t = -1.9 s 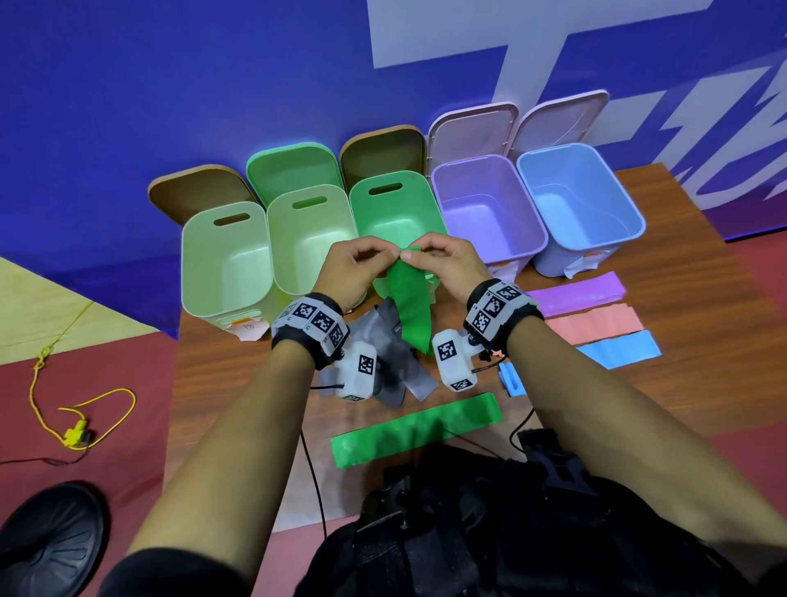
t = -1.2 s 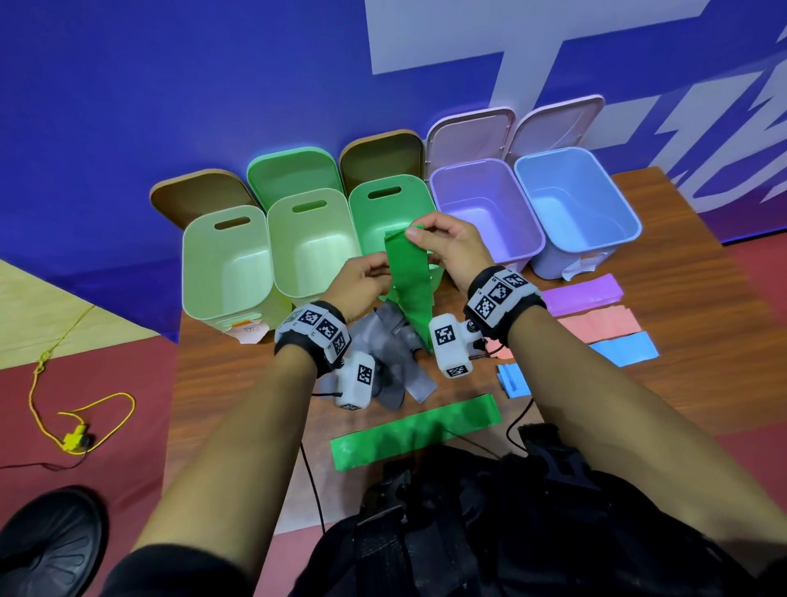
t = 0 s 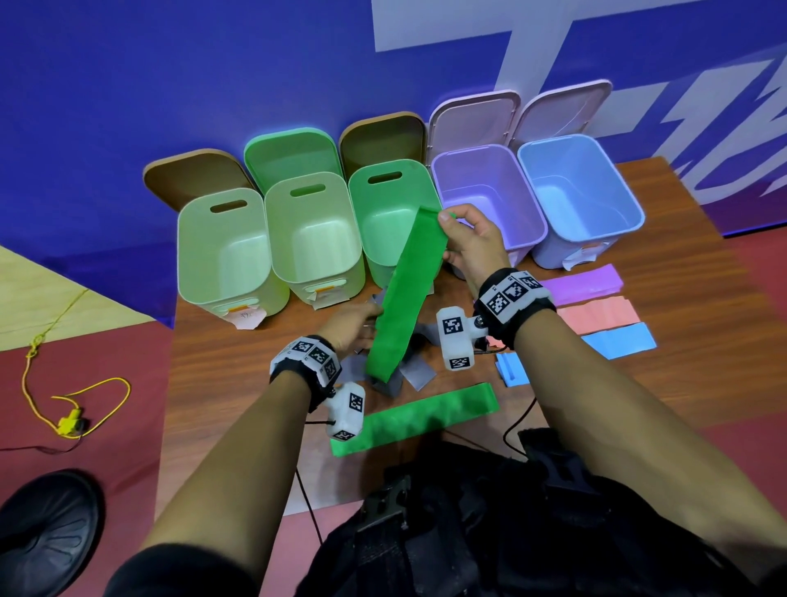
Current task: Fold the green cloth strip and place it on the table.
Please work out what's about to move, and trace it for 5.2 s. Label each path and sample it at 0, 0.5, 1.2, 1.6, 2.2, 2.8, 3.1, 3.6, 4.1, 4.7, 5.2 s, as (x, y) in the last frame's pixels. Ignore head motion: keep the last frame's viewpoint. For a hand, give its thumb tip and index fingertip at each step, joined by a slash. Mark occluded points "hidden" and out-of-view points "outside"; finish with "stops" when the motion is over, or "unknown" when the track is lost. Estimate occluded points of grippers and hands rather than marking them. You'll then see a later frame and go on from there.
green cloth strip: (407, 293) (411, 291) (409, 286) (405, 294) (405, 300) (397, 279) (391, 272) (392, 272) (401, 269) (398, 262) (395, 253)
left hand: (384, 308)/(393, 314) (389, 335)/(399, 324) (383, 336)/(395, 325) (367, 354)/(386, 341) (365, 370)/(374, 359) (376, 354)/(378, 340) (392, 337)/(384, 316) (401, 339)/(394, 324) (387, 349)/(386, 338) (376, 349)/(380, 337) (371, 325)/(364, 311)
right hand: (438, 215)/(440, 220) (437, 215)/(438, 220) (433, 217)/(434, 221) (435, 225)/(434, 230) (436, 233)/(436, 237) (417, 209)/(420, 213) (399, 208)/(403, 214) (402, 198)/(406, 204) (417, 196)/(420, 201) (420, 189)/(422, 194) (408, 185)/(411, 189)

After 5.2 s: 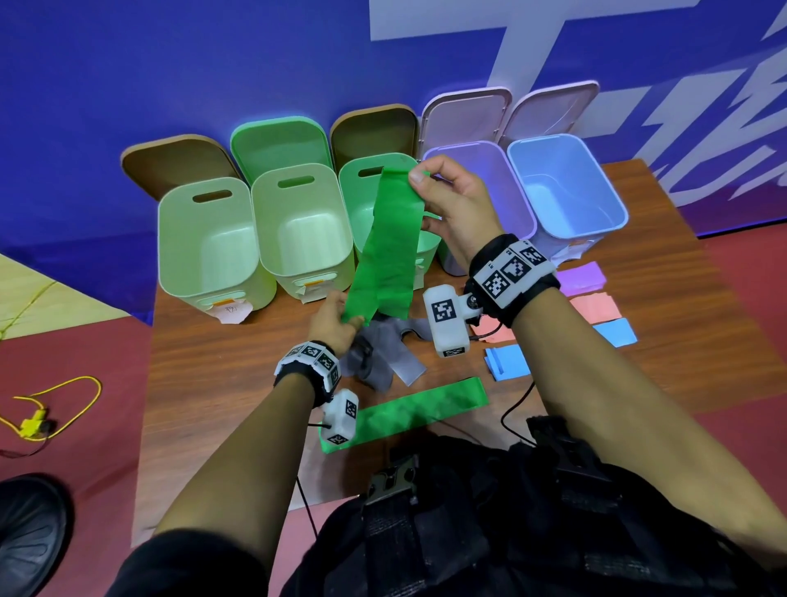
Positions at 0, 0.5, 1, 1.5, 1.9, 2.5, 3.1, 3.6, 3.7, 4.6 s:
green cloth strip: (390, 246) (393, 243) (399, 246) (402, 245) (414, 243) (423, 259) (413, 316) (392, 357) (390, 363) (398, 408)
left hand: (361, 320)/(355, 305) (362, 315)/(363, 303) (379, 329)/(391, 309) (388, 333)/(400, 312) (397, 326)/(403, 294) (368, 333)/(370, 329) (353, 359)/(344, 360) (324, 368)/(324, 375) (324, 372)/(321, 378) (316, 413)/(312, 421)
right hand: (407, 176)/(410, 181) (407, 179)/(410, 184) (412, 181)/(416, 184) (422, 175)/(424, 179) (431, 174)/(432, 178) (476, 190)/(478, 194) (480, 264)/(482, 269) (473, 333)/(473, 329) (473, 342)/(474, 338) (479, 383)/(476, 382)

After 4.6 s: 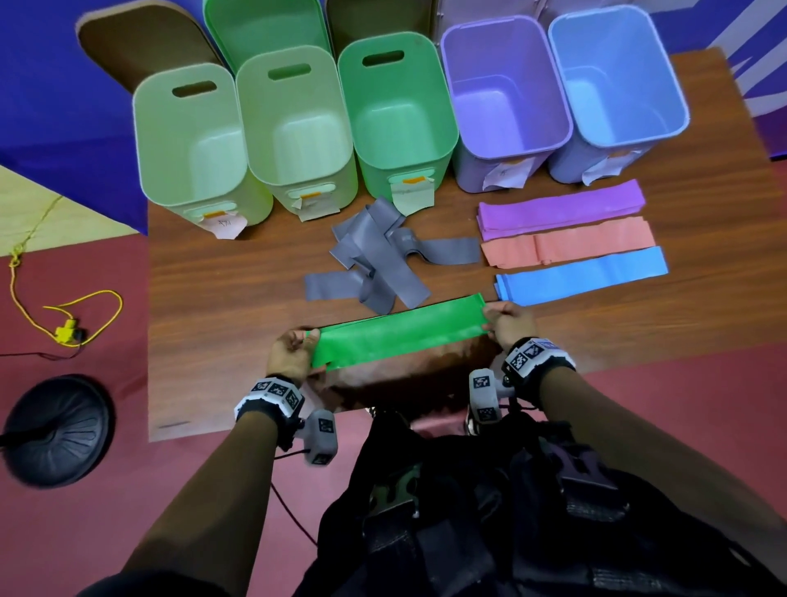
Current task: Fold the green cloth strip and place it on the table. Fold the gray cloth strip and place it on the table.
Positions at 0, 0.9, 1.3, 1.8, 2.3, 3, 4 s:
left hand: (316, 334)/(312, 341) (331, 332)/(322, 353) (337, 342)/(319, 344) (338, 345)/(338, 344) (336, 356)/(334, 344) (336, 347)/(332, 340) (364, 269)/(366, 264)
right hand: (486, 311)/(483, 310) (490, 322)/(491, 320) (486, 315)/(491, 314) (488, 317)/(482, 312) (488, 316)/(482, 306) (491, 309)/(478, 308) (427, 282)/(415, 283)

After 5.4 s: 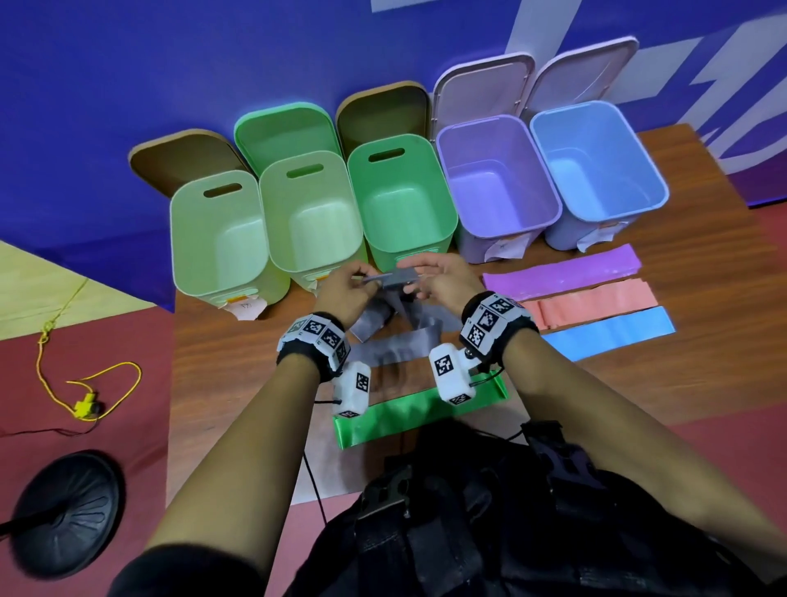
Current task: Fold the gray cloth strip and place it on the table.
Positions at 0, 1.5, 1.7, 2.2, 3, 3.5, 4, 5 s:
gray cloth strip: (396, 295) (405, 240) (406, 237) (409, 245) (409, 256) (419, 248) (458, 246) (470, 237)
gray cloth strip: (396, 348) (396, 348) (396, 348) (396, 348) (396, 348) (396, 348) (396, 348) (421, 335)
left hand: (376, 285)/(377, 282) (398, 180)/(394, 167) (399, 178)/(393, 165) (399, 181)/(393, 172) (402, 201)/(400, 196) (410, 207)/(405, 200) (416, 225)/(424, 244) (432, 300)/(430, 305)
right hand: (421, 288)/(403, 272) (432, 187)/(420, 177) (434, 186)/(419, 178) (417, 190)/(413, 183) (415, 200)/(409, 195) (420, 207)/(417, 195) (454, 204)/(463, 199) (471, 206)/(473, 199)

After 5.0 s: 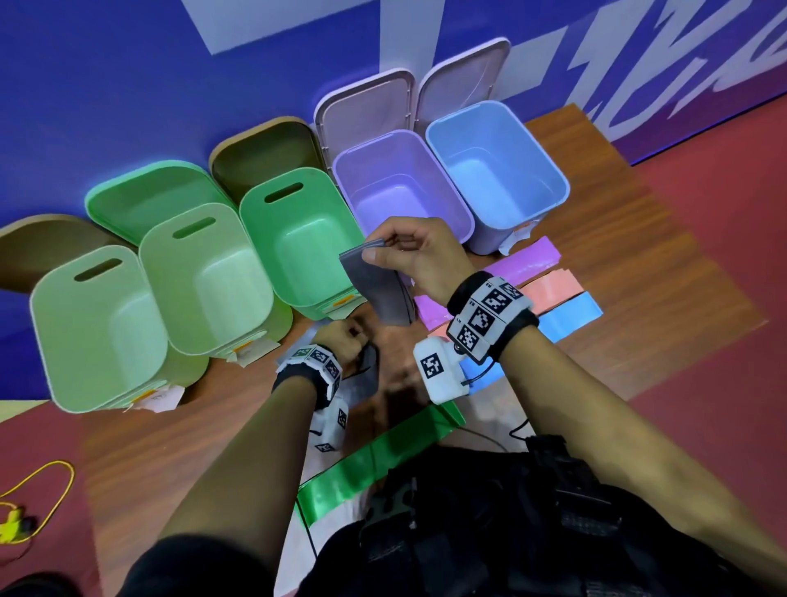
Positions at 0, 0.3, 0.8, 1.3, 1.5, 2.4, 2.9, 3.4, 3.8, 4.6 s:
gray cloth strip: (382, 284) (374, 293) (367, 322) (343, 339) (338, 328) (342, 327) (334, 329) (337, 323) (336, 325) (329, 331)
gray cloth strip: (362, 383) (354, 383) (327, 360) (324, 358) (320, 352) hidden hidden hidden (311, 385) hidden
left hand: (367, 339)/(366, 343) (364, 337)/(351, 340) (314, 303)/(314, 298) (295, 278)/(294, 268) (286, 282)/(288, 266) (292, 288)/(306, 277) (295, 293)/(289, 273) (300, 293)/(292, 272) (300, 290)/(291, 272) (297, 296)/(284, 276)
right hand: (373, 256)/(373, 249) (362, 261)/(362, 255) (342, 286)/(343, 282) (325, 286)/(319, 281) (323, 287)/(322, 276) (327, 280)/(331, 255) (315, 279)/(318, 259) (315, 274)/(319, 249) (317, 273)/(319, 240) (316, 276)/(312, 241)

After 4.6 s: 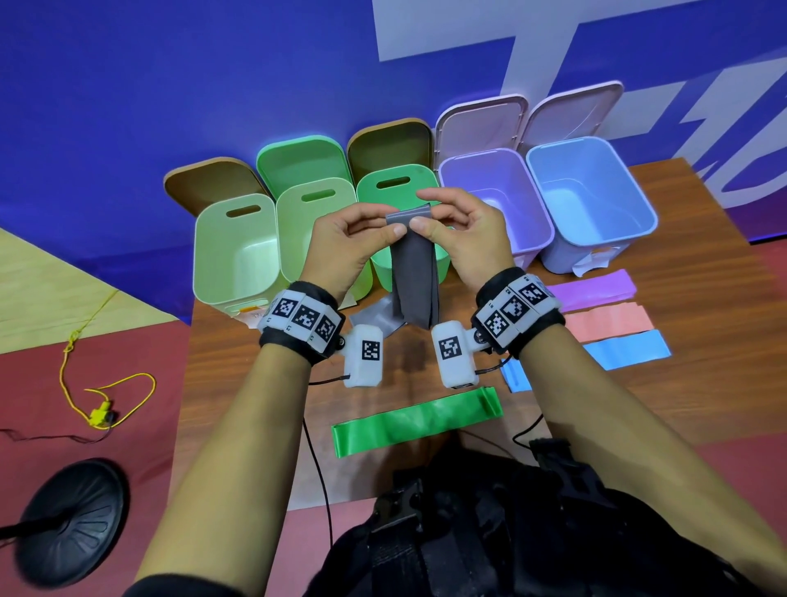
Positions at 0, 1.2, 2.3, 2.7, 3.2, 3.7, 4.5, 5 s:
gray cloth strip: (414, 268) (415, 262) (403, 267) (409, 271) (438, 261) (444, 246) (428, 251) (445, 259)
gray cloth strip: (379, 315) (379, 315) (379, 315) (379, 315) (379, 315) (395, 308) (401, 295) (418, 273)
left hand: (399, 234)/(394, 216) (401, 231)/(399, 205) (395, 227)/(398, 214) (396, 239)/(400, 227) (391, 269)/(401, 268) (398, 302)/(400, 300) (400, 283)/(410, 282) (399, 269)/(417, 247)
right hand: (418, 221)/(422, 195) (421, 217)/(431, 179) (412, 224)/(419, 218) (412, 229)/(419, 220) (432, 222)/(441, 219) (452, 215)/(457, 213) (424, 221)/(433, 219) (435, 225)/(443, 221)

